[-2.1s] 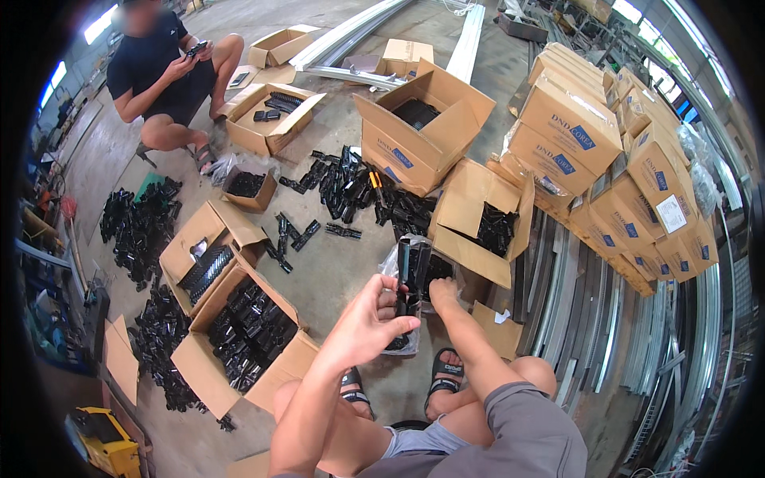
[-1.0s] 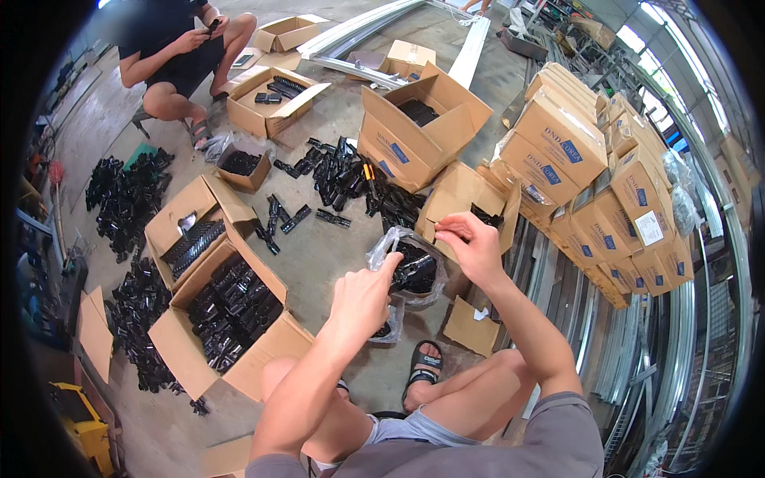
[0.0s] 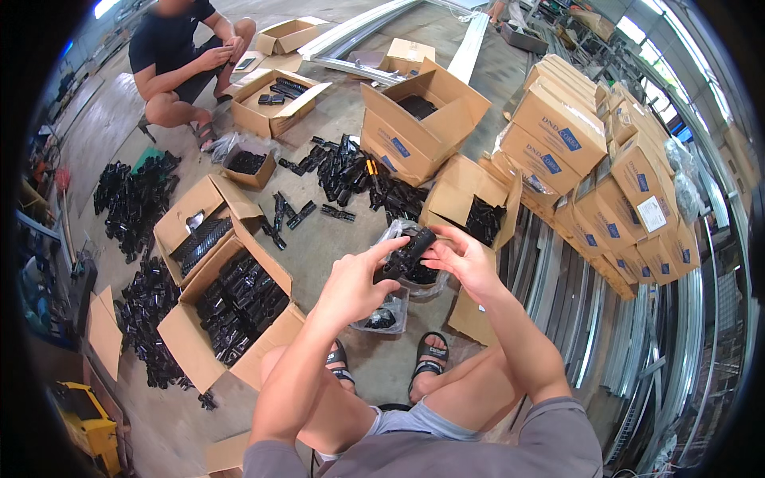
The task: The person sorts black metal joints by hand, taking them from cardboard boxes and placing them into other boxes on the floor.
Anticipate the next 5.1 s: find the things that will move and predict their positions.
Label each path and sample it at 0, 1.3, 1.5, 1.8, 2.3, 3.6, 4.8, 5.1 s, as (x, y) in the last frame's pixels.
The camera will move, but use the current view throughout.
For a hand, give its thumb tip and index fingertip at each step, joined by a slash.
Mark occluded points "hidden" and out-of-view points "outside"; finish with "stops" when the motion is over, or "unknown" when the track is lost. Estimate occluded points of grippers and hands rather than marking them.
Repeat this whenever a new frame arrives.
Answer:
black metal pipe joint: (405, 256) (410, 240) (393, 231) (390, 237) (404, 239) (409, 236) (430, 256) (429, 257)
left hand: (392, 288)/(403, 240) (407, 264)/(396, 222) (399, 250)/(395, 221) (383, 256)/(384, 230) (396, 259)/(392, 229) (402, 259)/(396, 224) (429, 295)/(421, 240) (425, 296)/(416, 243)
right hand: (439, 241)/(433, 227) (398, 290)/(401, 292) (385, 317)/(383, 315) (367, 314)/(369, 316) (371, 315)/(371, 315) (451, 260)/(448, 252) (445, 251)/(443, 247) (445, 252)/(442, 249)

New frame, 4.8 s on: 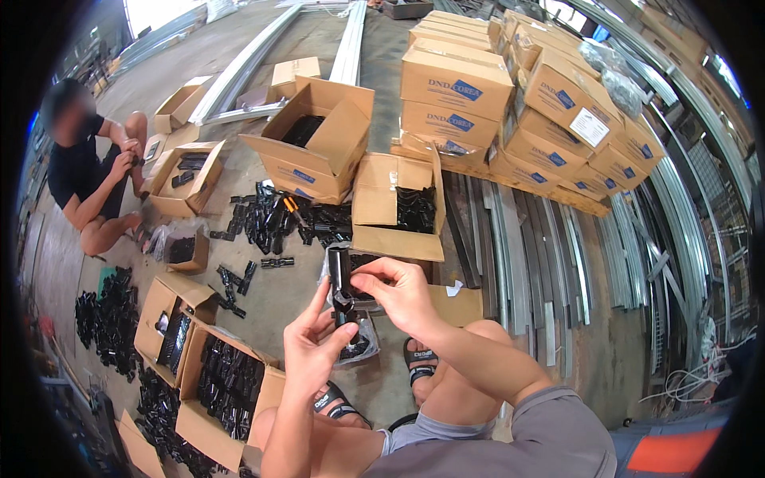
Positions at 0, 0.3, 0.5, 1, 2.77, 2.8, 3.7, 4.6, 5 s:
left hand: (355, 330)/(327, 279) (353, 332)/(325, 282) (350, 332)/(322, 283) (344, 332)/(318, 283) (339, 332)/(309, 285) (339, 332)/(309, 285) (345, 338)/(319, 288) (220, 420)/(206, 406) (204, 391)/(195, 382)
right hand: (355, 280)/(353, 275) (354, 281)/(353, 277) (353, 285)/(350, 278) (356, 286)/(359, 281) (350, 291)/(357, 286) (350, 291)/(358, 288) (358, 278)/(357, 293) (371, 284)/(358, 287) (362, 288)/(355, 300)

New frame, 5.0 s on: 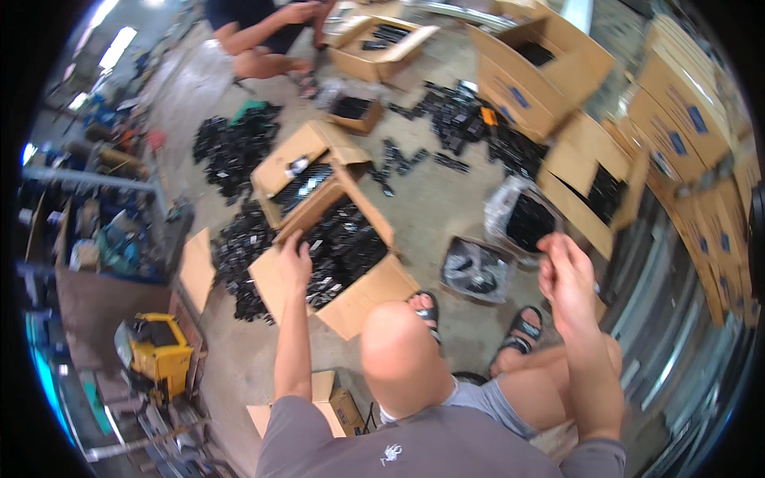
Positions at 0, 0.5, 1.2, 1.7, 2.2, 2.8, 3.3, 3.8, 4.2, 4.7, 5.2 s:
black metal pipe joint: (452, 163) (452, 163) (455, 166) (454, 152) (446, 181) (534, 172) (560, 238) (553, 233) (554, 239) (565, 242) (563, 249)
left hand: (309, 246)/(304, 233) (485, 227)/(486, 221) (448, 179)/(451, 164) (462, 151)/(443, 146) (440, 177)/(435, 177) (528, 184)/(526, 169) (534, 247)/(531, 228) (513, 240)/(516, 200) (525, 252)/(528, 217) (522, 273)/(523, 219) (519, 270)/(523, 229)
right hand: (557, 240)/(541, 247) (636, 224)/(625, 213) (639, 233)/(626, 244) (625, 232)/(611, 235) (607, 230)/(590, 225) (559, 192)/(544, 196) (542, 231)/(534, 232) (547, 230)/(539, 230) (539, 235)/(528, 226) (552, 238)/(549, 226) (553, 227)/(556, 220)

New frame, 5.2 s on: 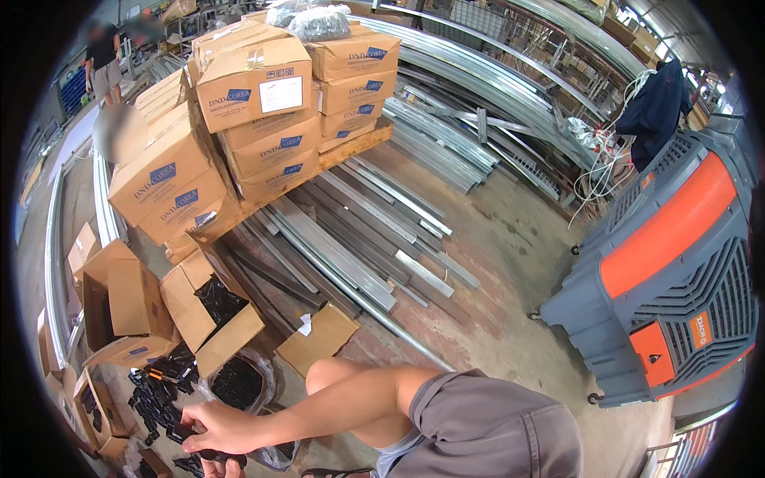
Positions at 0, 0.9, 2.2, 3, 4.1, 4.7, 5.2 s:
black metal pipe joint: (206, 442) (209, 432) (190, 426) (196, 429) (214, 441) (203, 433) (190, 420)
left hand: (236, 460)/(210, 441) (250, 450)/(223, 434) (205, 444)/(181, 430) (210, 449)/(189, 438) (228, 455)/(209, 440) (224, 456)/(186, 430) (206, 450)/(179, 424)
right hand: (190, 449)/(192, 431) (202, 438)/(199, 426) (253, 386)/(256, 379) (253, 382)/(251, 378) (216, 430)/(207, 427) (192, 410)/(195, 404) (192, 387)/(190, 389)

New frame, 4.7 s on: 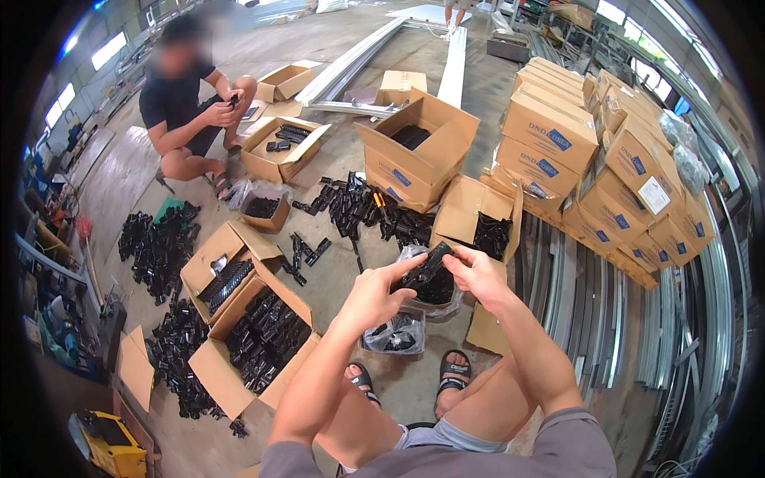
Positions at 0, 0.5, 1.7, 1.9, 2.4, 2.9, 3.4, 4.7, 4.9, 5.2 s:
black metal pipe joint: (422, 271) (428, 255) (437, 257) (434, 258) (438, 256) (440, 262) (440, 259) (449, 255) (418, 274) (401, 265)
left hand: (409, 296)/(422, 254) (422, 280)/(415, 244) (436, 284)/(422, 244) (436, 285)/(423, 243) (437, 286)/(427, 245) (438, 289)/(428, 247) (439, 288)/(430, 247) (412, 267)/(405, 252) (396, 258)/(414, 273) (392, 261)/(403, 261)
right hand: (446, 256)/(439, 255) (458, 248)/(448, 246) (452, 249)/(453, 241) (453, 248)/(453, 243) (454, 248)/(458, 247) (457, 246)/(461, 257) (460, 246)/(459, 256) (450, 264)/(460, 243) (424, 293)/(426, 270) (414, 306)/(404, 294)

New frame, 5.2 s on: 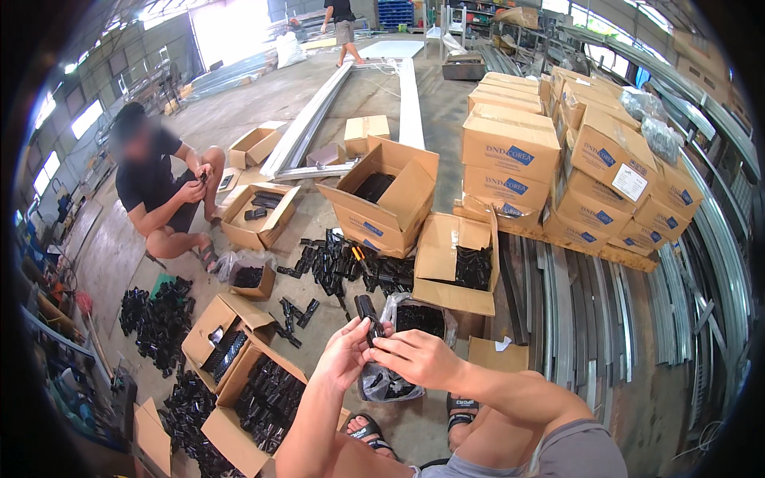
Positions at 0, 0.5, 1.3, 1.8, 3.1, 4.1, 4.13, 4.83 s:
black metal pipe joint: (372, 324) (389, 336) (398, 331) (337, 318) (389, 335) (390, 327) (387, 325) (370, 303)
left hand: (364, 321)/(375, 318) (391, 338)/(388, 317) (399, 361)/(390, 319) (339, 343)/(330, 311) (380, 359)/(386, 331) (387, 353)/(386, 315) (386, 351)/(383, 311) (379, 331)/(362, 292)
right hand: (390, 361)/(377, 352) (403, 309)/(401, 300) (410, 314)/(405, 307) (434, 331)/(435, 328) (410, 329)/(400, 321) (432, 305)/(430, 307) (433, 305)/(431, 310) (399, 388)/(399, 388)

